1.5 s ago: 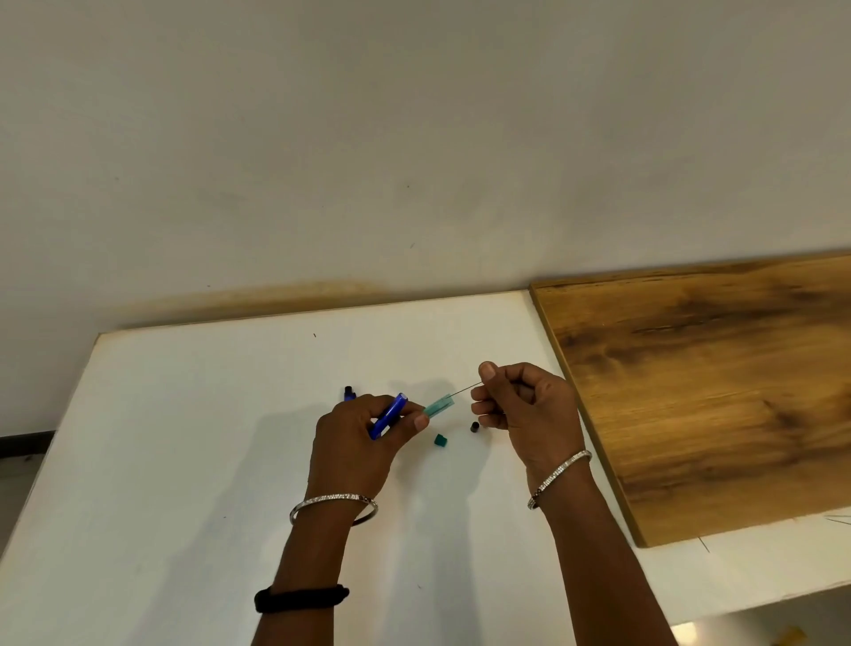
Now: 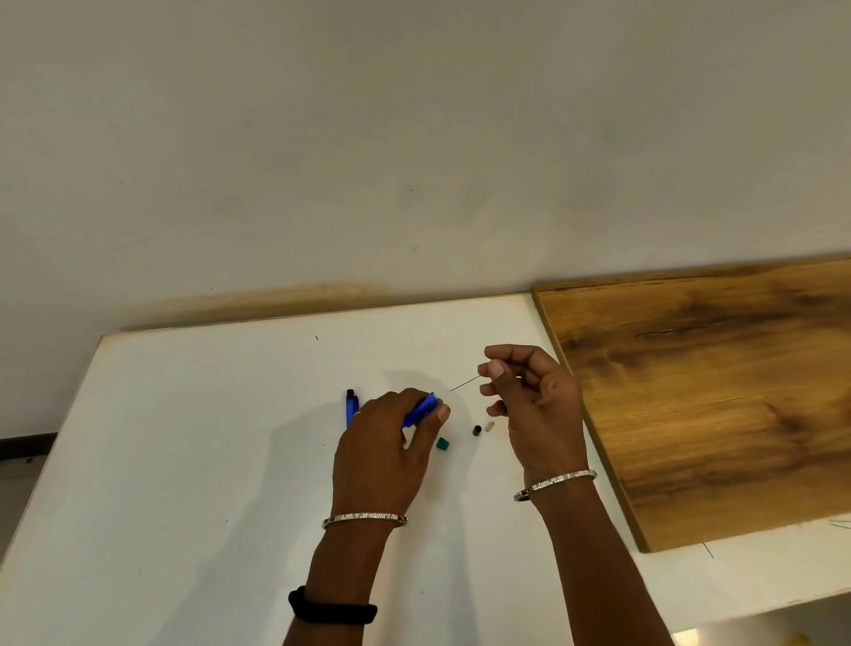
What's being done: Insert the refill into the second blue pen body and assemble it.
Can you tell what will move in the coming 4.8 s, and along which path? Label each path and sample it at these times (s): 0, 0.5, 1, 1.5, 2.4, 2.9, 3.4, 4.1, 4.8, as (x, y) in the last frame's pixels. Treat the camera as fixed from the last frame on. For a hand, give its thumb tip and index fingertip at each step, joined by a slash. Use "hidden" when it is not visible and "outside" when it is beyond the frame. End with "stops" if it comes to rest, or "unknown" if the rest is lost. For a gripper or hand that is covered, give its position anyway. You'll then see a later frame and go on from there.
small white eraser plug: (489, 426) (489, 426) (489, 426) hidden hidden (451, 399) (451, 407) (443, 395) hidden
small black end cap: (477, 430) (477, 430) (477, 430) (477, 430) (477, 430) (477, 430) hidden hidden (451, 398)
left hand: (445, 404)/(433, 394) (451, 407)/(438, 389) (451, 408)/(437, 390) (453, 410)/(441, 394) (441, 399)/(424, 393) (446, 411)/(431, 412) stops
right hand: (493, 361)/(491, 349) (485, 360)/(485, 349) (486, 361)/(487, 351) (450, 387)/(448, 384) (503, 406)/(500, 402) (458, 398)/(457, 379) (455, 410)/(451, 396) (467, 428)/(475, 410) (458, 399)/(447, 386)

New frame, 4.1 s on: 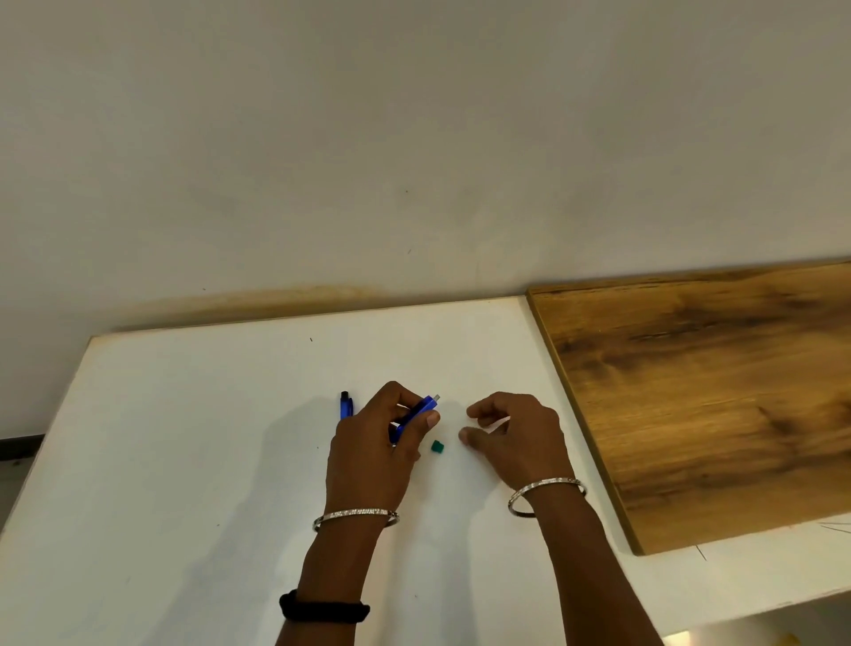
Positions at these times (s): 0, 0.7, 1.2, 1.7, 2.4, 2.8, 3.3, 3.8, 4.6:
blue mechanical pen with black grip: (403, 424) (407, 427) (408, 427) (410, 427) (497, 410) (541, 426) (546, 422) (553, 422) (558, 422)
small black end cap: hidden (444, 400) (445, 400) (443, 403) (556, 361) (603, 388) (615, 392) (626, 400) (633, 403)
left hand: (436, 409)/(423, 409) (443, 417)/(427, 413) (443, 416)/(429, 412) (445, 417)/(430, 417) (467, 437)/(476, 426) (477, 461)/(497, 436) (470, 451)/(487, 441) (470, 448)/(482, 442) (467, 447)/(477, 439)
right hand: (460, 430)/(469, 412) (452, 401)/(441, 388) (450, 406)/(441, 391) (450, 408)/(438, 394) (566, 351)/(537, 360) (589, 366)/(575, 381) (600, 368)/(588, 378) (606, 376)/(601, 388) (616, 380)/(606, 397)

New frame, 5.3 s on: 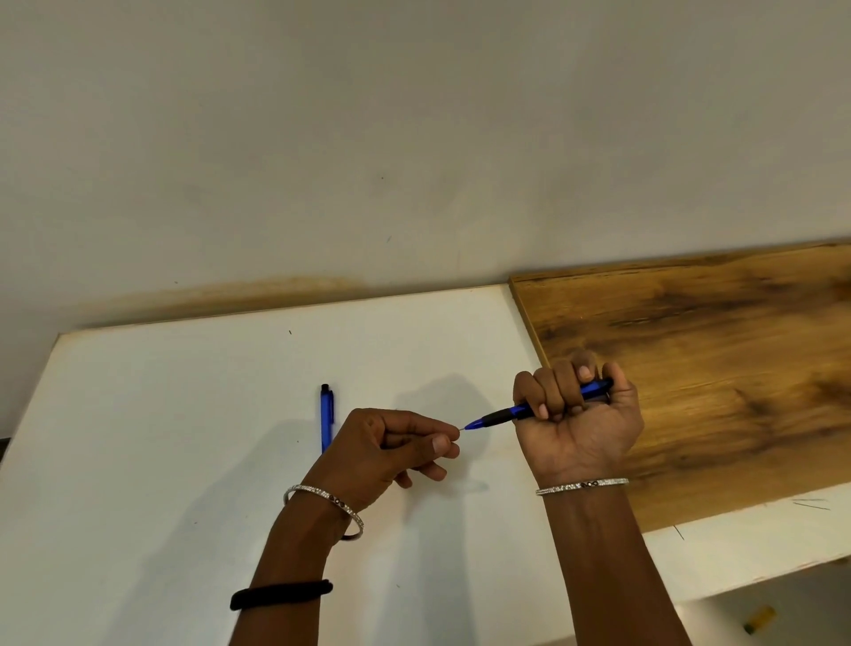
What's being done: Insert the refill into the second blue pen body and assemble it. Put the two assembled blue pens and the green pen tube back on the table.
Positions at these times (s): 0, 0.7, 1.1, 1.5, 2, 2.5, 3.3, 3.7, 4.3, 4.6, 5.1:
blue mechanical pen with black grip: (537, 406) (443, 386) (369, 422) (342, 442) (334, 448) (336, 448) (342, 442) (343, 448) (349, 444) (339, 444) (336, 447)
small black end cap: (609, 382) (491, 331) (369, 354) (341, 378) (343, 387) (342, 384) (344, 377) (350, 384) (354, 382) (344, 381) (339, 384)
left hand: (446, 437)/(457, 428) (425, 419)/(434, 436) (289, 392)/(303, 416) (306, 418)/(295, 428) (311, 427)/(297, 432) (314, 426)/(302, 431) (317, 422)/(305, 427) (318, 423)/(305, 429) (317, 421)/(305, 425) stops
right hand: (597, 359)/(580, 380) (449, 362)/(443, 356) (357, 407)/(382, 413) (338, 413)/(351, 419) (338, 417)/(353, 414) (337, 412)/(355, 398) (334, 418)/(356, 406) (338, 420)/(361, 412) (341, 420)/(367, 402) (335, 416)/(361, 398) (328, 420)/(358, 401)

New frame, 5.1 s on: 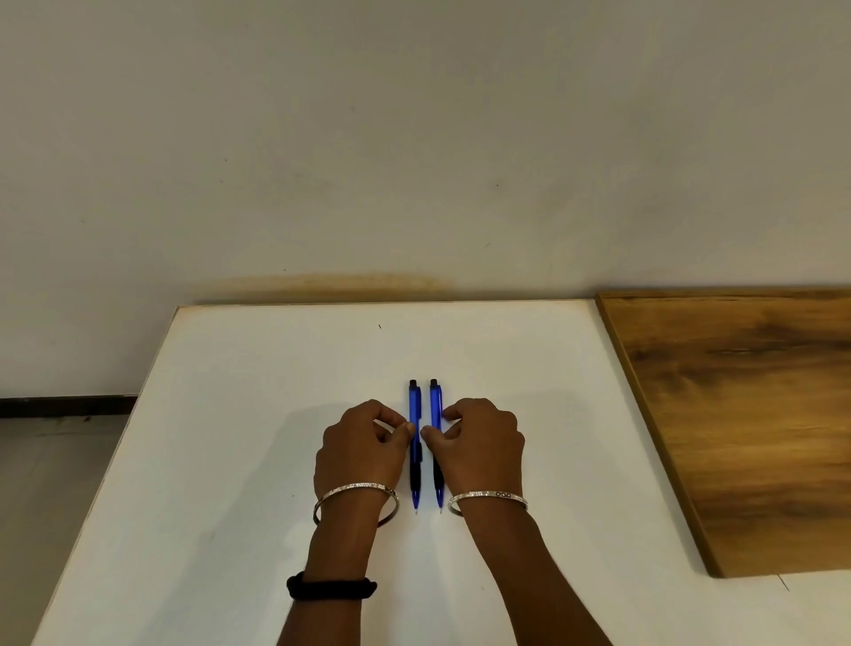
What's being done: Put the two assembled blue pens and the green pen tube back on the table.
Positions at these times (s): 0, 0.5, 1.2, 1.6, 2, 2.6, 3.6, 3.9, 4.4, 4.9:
blue mechanical pen with black grip: (437, 444) (451, 394) stops
translucent green tube: (487, 452) (487, 452) (508, 434) (532, 423) (547, 420) (540, 426) (523, 418) (526, 419) (524, 428) (501, 439)
small green cap: hidden (507, 442) (516, 421) (521, 409) (526, 397) (524, 403) (511, 402) (513, 408) (499, 398) (483, 410)
left hand: (408, 415)/(399, 419) (462, 414)/(455, 416) (496, 431)/(476, 428) (514, 429)/(495, 426) (525, 419)/(513, 408) (517, 422)/(511, 416) (497, 421)/(493, 416) (499, 422)/(496, 416) (506, 416)/(497, 424) (432, 395)/(431, 393)
right hand: (424, 416)/(449, 401) (521, 402)/(523, 406) (490, 447)/(507, 445) (539, 399)/(538, 389) (529, 391)/(531, 381) (527, 397)/(524, 385) (515, 402)/(512, 392) (516, 407)/(511, 400) (499, 409)/(494, 390) (488, 413)/(487, 408)

